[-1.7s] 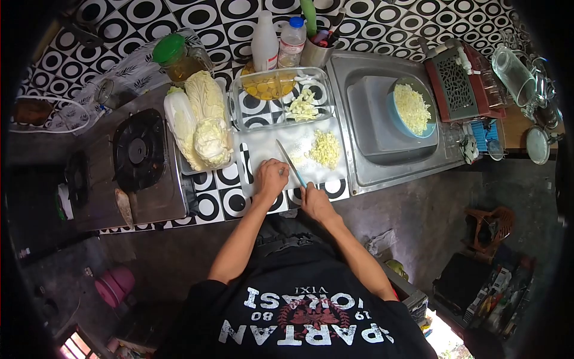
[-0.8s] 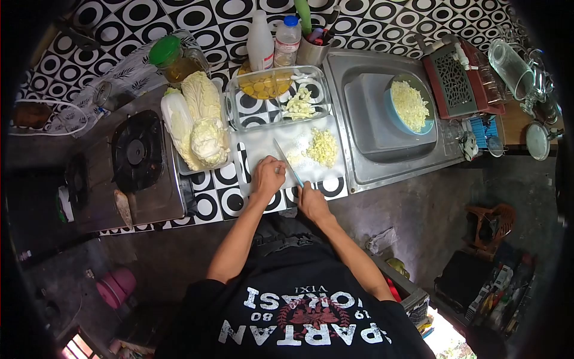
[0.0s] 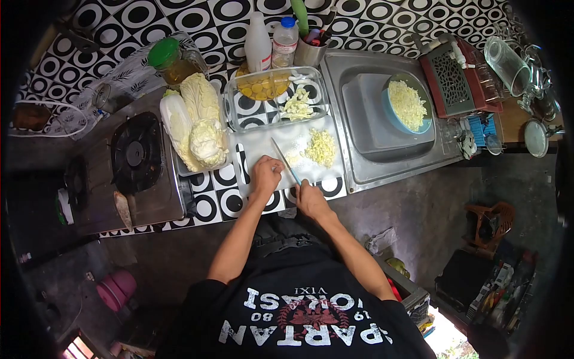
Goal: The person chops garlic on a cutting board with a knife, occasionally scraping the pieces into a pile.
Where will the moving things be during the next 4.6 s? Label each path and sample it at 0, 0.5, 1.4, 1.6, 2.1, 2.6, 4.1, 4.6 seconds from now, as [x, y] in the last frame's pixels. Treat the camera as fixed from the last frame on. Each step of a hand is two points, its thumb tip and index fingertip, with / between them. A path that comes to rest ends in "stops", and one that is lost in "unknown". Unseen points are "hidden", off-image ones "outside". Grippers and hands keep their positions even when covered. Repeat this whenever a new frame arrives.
kitchen knife with blue handle: [287, 164] [285, 162] [286, 165] [287, 163] [305, 162] [324, 155] [310, 177] [307, 177]
left hand: [280, 168]/[281, 165] [281, 170]/[281, 166] [280, 168]/[282, 168] [280, 169]/[281, 166] [266, 160]/[268, 153] [291, 109]/[289, 104] [282, 164]/[280, 155] [280, 162]/[280, 156]
right hand: [297, 186]/[304, 189] [295, 184]/[302, 187] [295, 188]/[302, 190] [297, 184]/[304, 186] [313, 185]/[319, 188] [331, 179]/[334, 183] [325, 201]/[324, 190] [322, 205]/[325, 199]

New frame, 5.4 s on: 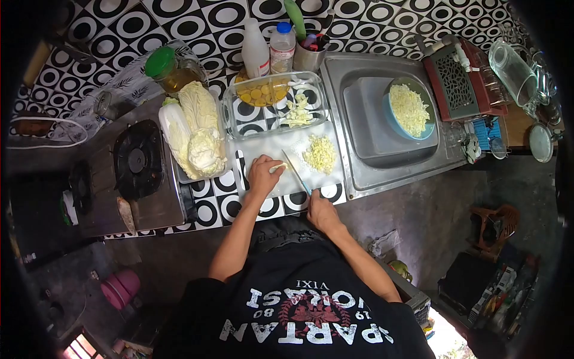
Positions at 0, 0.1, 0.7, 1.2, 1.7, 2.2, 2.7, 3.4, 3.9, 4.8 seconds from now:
kitchen knife with blue handle: [298, 175] [297, 174] [297, 175] [292, 166] [295, 172] [296, 174] [289, 164] [286, 164] [284, 162] [287, 169]
right hand: [309, 200]/[315, 200] [308, 199]/[313, 197] [308, 200]/[314, 199] [307, 191]/[312, 189] [310, 197]/[315, 195] [307, 201]/[313, 197] [301, 189]/[307, 189] [301, 192]/[305, 188] [296, 187]/[302, 184] [296, 199]/[303, 194]

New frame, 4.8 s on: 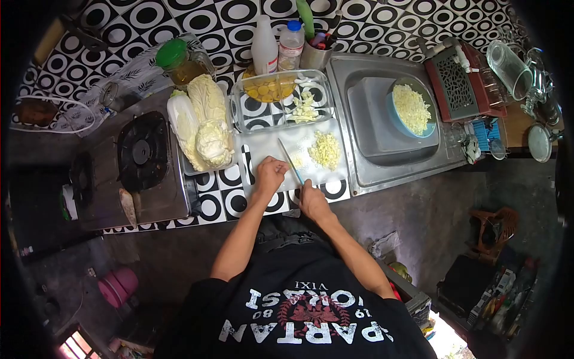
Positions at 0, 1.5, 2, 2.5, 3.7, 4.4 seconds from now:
kitchen knife with blue handle: [292, 164] [286, 156] [285, 159] [287, 165] [321, 164] [341, 159]
left hand: [286, 168]/[286, 164] [284, 170]/[285, 167] [284, 169]/[285, 167] [282, 171]/[283, 168] [275, 177]/[274, 171] [304, 117]/[303, 112]
right hand: [301, 194]/[308, 189] [296, 183]/[302, 180] [297, 191]/[304, 183] [297, 191]/[305, 188] [327, 189]/[332, 191] [353, 182]/[350, 182]

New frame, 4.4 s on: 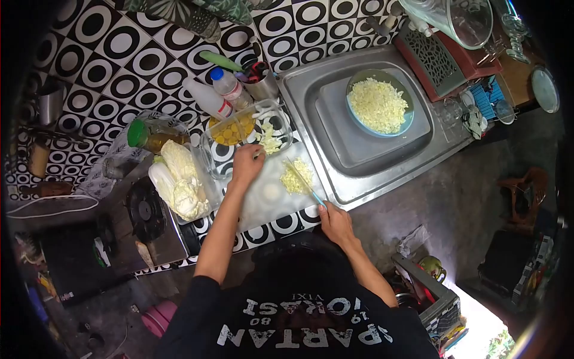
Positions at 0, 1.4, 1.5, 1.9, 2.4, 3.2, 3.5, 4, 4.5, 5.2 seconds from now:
kitchen knife with blue handle: [307, 185] [288, 204] [289, 205] [285, 214] [276, 198] [276, 200] [280, 201] [279, 203] [274, 198] [271, 195]
left hand: [263, 153]/[262, 147] [264, 210]/[267, 201] [268, 209]/[269, 202] [261, 209]/[261, 205] [262, 212]/[263, 208] [264, 210]/[264, 207] [265, 208]/[266, 205] [267, 207]/[268, 202] stops
right hand: [322, 207]/[323, 205] [304, 224]/[309, 226] [302, 226]/[307, 228] [297, 237]/[301, 233] [292, 221]/[298, 218] [291, 228]/[297, 218] [294, 230]/[299, 221] [295, 234]/[299, 223] [290, 225]/[295, 219] [284, 221]/[289, 217]

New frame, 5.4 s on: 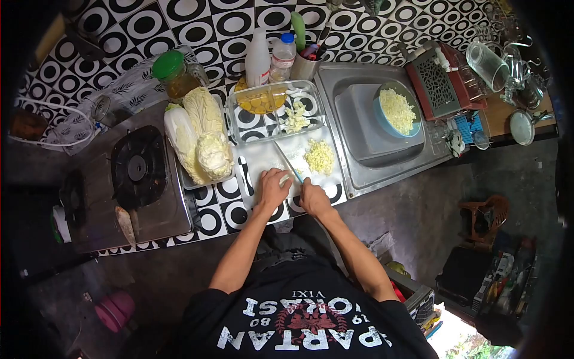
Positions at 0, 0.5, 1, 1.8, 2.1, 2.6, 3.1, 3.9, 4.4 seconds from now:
kitchen knife with blue handle: [291, 165] [290, 163] [290, 163] [292, 175] [289, 169] [286, 167] [294, 179] [291, 178] [295, 184]
right hand: [302, 192]/[308, 188] [301, 189]/[307, 187] [304, 191]/[309, 184] [308, 201]/[312, 195] [306, 196]/[309, 189] [303, 196]/[307, 188] [307, 206]/[314, 201] [305, 205]/[309, 200] [309, 212]/[313, 206]

